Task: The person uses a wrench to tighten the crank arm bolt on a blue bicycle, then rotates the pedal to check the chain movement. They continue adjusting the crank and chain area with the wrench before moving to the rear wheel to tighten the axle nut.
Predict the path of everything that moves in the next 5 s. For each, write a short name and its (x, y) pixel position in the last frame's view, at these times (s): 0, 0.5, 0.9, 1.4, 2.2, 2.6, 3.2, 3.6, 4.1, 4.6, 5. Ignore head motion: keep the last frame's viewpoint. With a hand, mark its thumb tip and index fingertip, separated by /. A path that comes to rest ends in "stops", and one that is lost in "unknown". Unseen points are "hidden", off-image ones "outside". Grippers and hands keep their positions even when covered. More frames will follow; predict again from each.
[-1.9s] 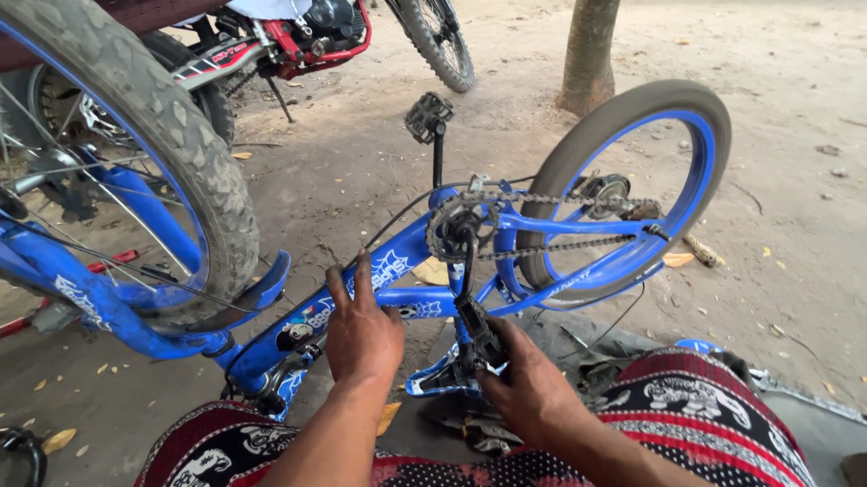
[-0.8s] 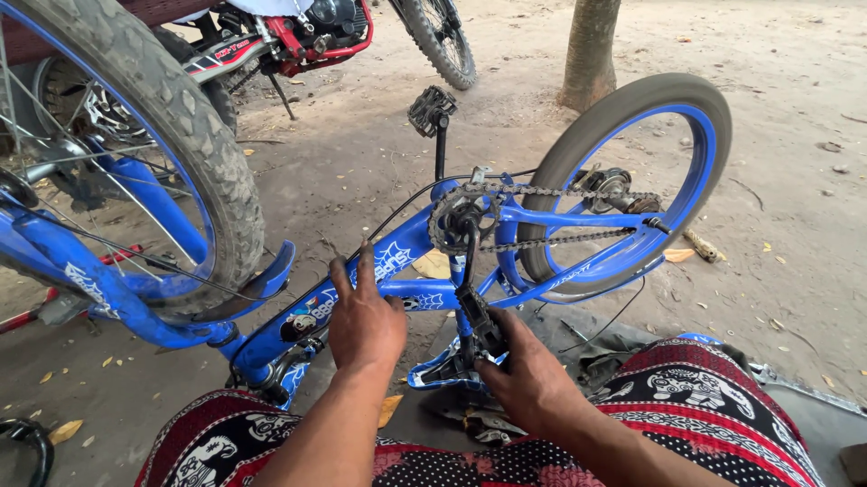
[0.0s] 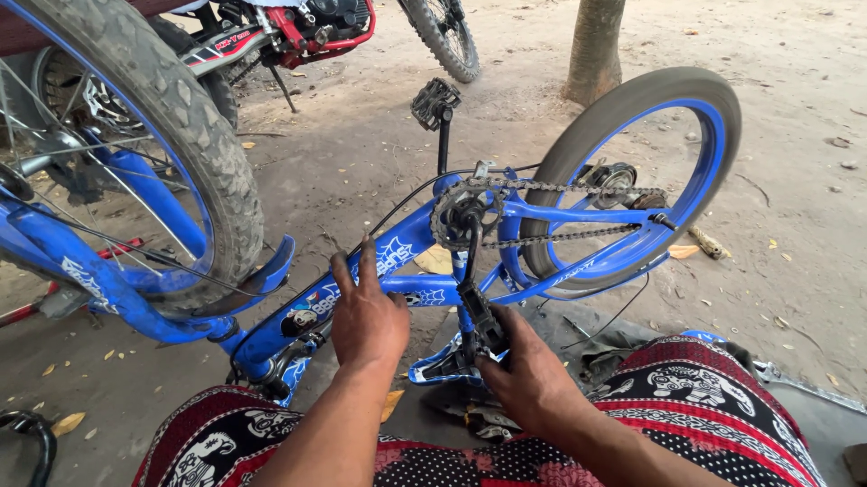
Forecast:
left hand: (396, 299)/(361, 237) (395, 298)/(361, 236) (394, 298)/(361, 236) (394, 300)/(362, 237) (395, 301)/(359, 237) (395, 300)/(359, 236) (395, 297)/(358, 236) (398, 296)/(360, 237) (400, 298)/(360, 236) (403, 293)/(364, 237) (404, 279)/(376, 241)

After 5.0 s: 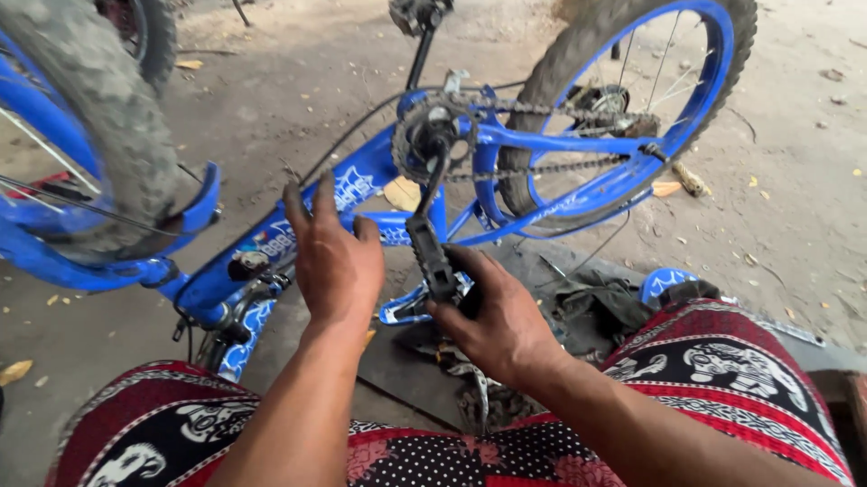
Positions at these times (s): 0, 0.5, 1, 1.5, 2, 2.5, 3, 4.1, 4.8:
black bicycle pedal with crank arm: (436, 262) (449, 264) (469, 254) (503, 235) (475, 249) (480, 251) (386, 228) (392, 246) (475, 256)
left hand: (361, 217)/(326, 172) (420, 216)/(418, 222) (443, 216)/(439, 221) (470, 225)/(465, 232) (408, 232)/(407, 229) (351, 228)/(304, 185) (370, 216)/(317, 166) (358, 244)/(314, 193) (359, 239)/(307, 178)
right hand: (435, 308)/(450, 252) (450, 310)/(461, 251) (480, 305)/(489, 250) (495, 279)/(521, 237) (464, 289)/(486, 244) (474, 283)/(491, 251) (370, 268)/(394, 208) (399, 304)/(415, 252) (478, 294)/(494, 248)

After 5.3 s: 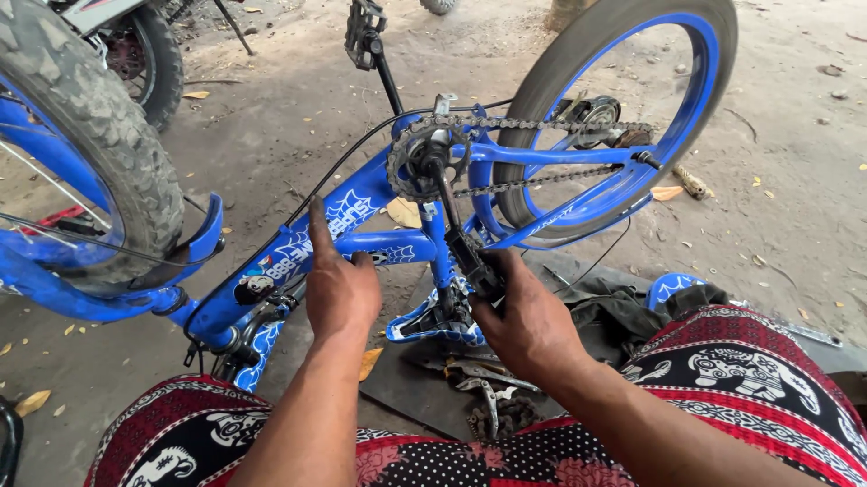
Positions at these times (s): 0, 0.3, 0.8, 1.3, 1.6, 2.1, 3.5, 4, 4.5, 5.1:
black bicycle pedal with crank arm: (474, 265) (475, 266) (471, 257) (461, 266) (463, 269) (449, 271) (424, 255) stops
blue chain guard with spiderweb decals: (671, 291) (671, 291) (671, 291) (671, 291) (671, 291) (671, 291) (645, 350) (634, 356) (662, 334) (700, 355)
left hand: (358, 255)/(306, 195) (364, 253)/(307, 194) (377, 245)/(321, 201) (436, 229)/(442, 235) (441, 232)/(448, 239) (426, 234)/(435, 235) (609, 386)/(608, 398) (596, 397)/(584, 397) (604, 396)/(604, 407) (631, 390)/(629, 397)
right hand: (475, 303)/(491, 257) (473, 303)/(490, 257) (472, 298)/(484, 246) (493, 264)/(485, 271) (500, 252)/(484, 264) (489, 247)/(474, 255) (646, 410)/(646, 421) (636, 423)/(632, 443) (635, 388)/(652, 404) (703, 417)/(696, 432)

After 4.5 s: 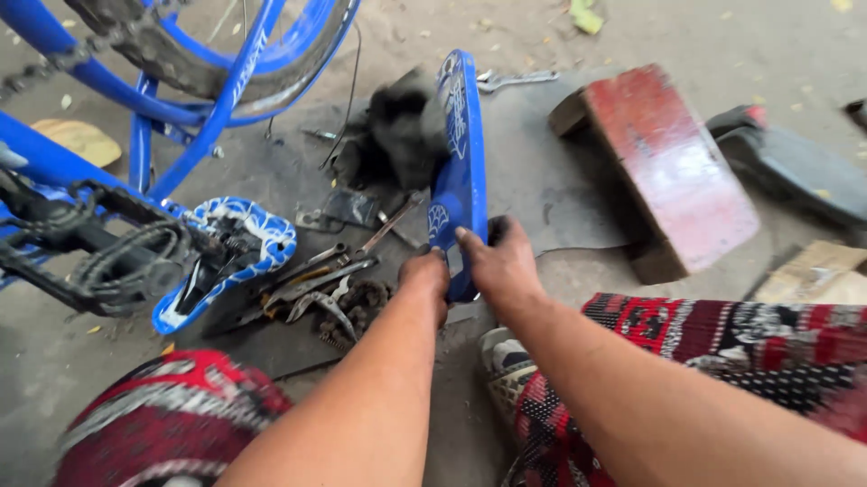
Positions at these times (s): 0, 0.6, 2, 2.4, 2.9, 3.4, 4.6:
blue chain guard with spiderweb decals: (461, 169) (498, 174) (216, 474) (242, 485) outside outside (387, 438)
dark green rag: (397, 133) (397, 133) (397, 133) (397, 133) (397, 133) (397, 133) (467, 226)
left hand: (440, 245)/(445, 251) (458, 228)/(460, 232) (393, 434)/(373, 423) (405, 413)/(391, 417) (370, 445)/(362, 451) (357, 459)/(359, 464) (384, 292)/(383, 299)
right hand: (461, 231)/(480, 233) (522, 222)/(520, 235) (381, 344)/(388, 333) (371, 341)/(369, 338) (348, 370)/(333, 372) (350, 394)/(322, 404) (383, 275)/(380, 266)

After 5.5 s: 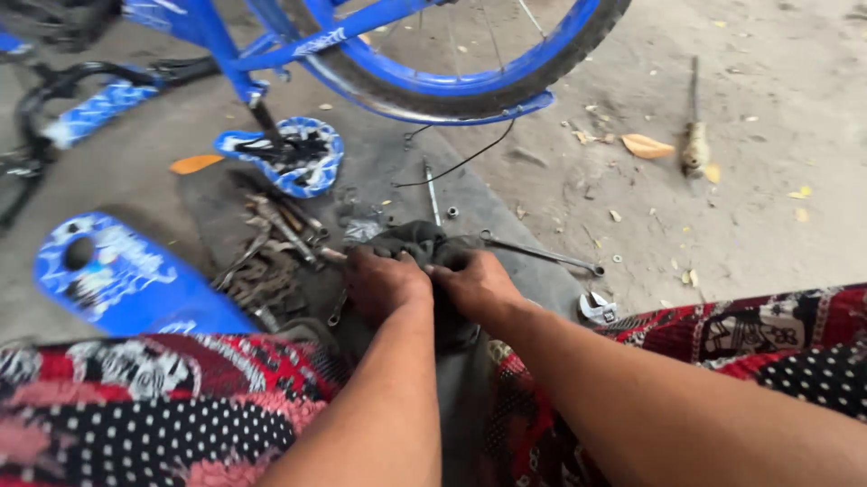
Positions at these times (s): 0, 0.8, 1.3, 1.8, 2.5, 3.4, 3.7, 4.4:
dark green rag: (431, 264) (459, 271) (450, 296) (442, 297) (462, 304) stops
thin black wire fender stay: (463, 161) (463, 161) (463, 161) (463, 161) (467, 150) (425, 121) (436, 78) (460, 69)
left hand: (401, 255)/(370, 256) (427, 245)/(411, 249) (423, 230)/(410, 233) (412, 233)/(408, 235) (390, 174)/(394, 182) (385, 102)/(398, 105) (417, 72)/(419, 66) (458, 74)/(455, 74)
right hand: (430, 268)/(437, 273) (491, 254)/(497, 257) (458, 222)/(476, 205) (447, 234)/(459, 223) (461, 160)/(451, 163) (469, 131)/(455, 120) (476, 123)/(475, 112) (468, 98)/(467, 102)

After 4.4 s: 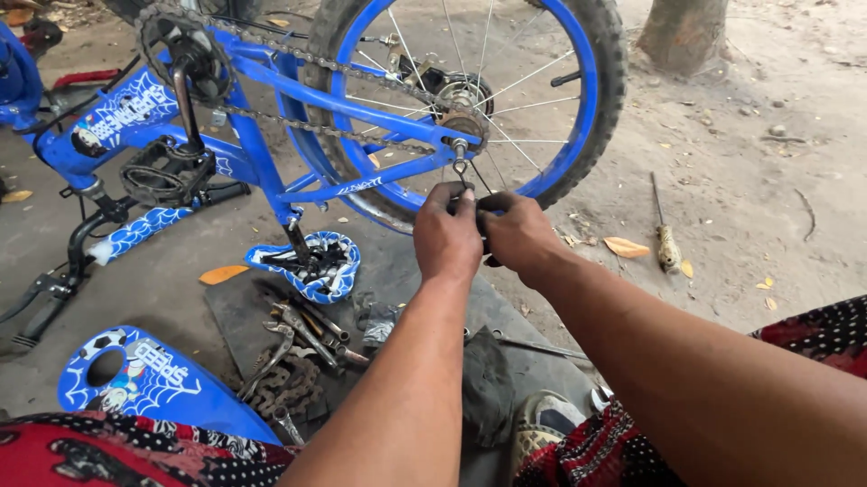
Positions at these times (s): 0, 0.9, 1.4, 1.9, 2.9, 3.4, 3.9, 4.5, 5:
thin black wire fender stay: (469, 187) (471, 164) (474, 167) (463, 167) (463, 167) (463, 167) hidden hidden hidden
small metal axle nut: (449, 310) (449, 310) (449, 310) (449, 310) (439, 289) (427, 173) (409, 161) (393, 162) (397, 157)
left hand: (469, 192)/(466, 191) (469, 166)/(466, 160) (467, 163)/(464, 160) (441, 286)/(427, 283) (418, 271)/(411, 269) (438, 162)/(420, 139) (449, 158)/(431, 148) (438, 166)/(428, 143) (436, 163)/(427, 142)
right hand: (477, 208)/(475, 210) (477, 185)/(485, 193) (476, 181)/(482, 192) (481, 258)/(492, 262) (454, 291)/(464, 297) (462, 166)/(477, 169) (451, 160)/(469, 166) (449, 153)/(467, 162) (453, 148)/(464, 156)

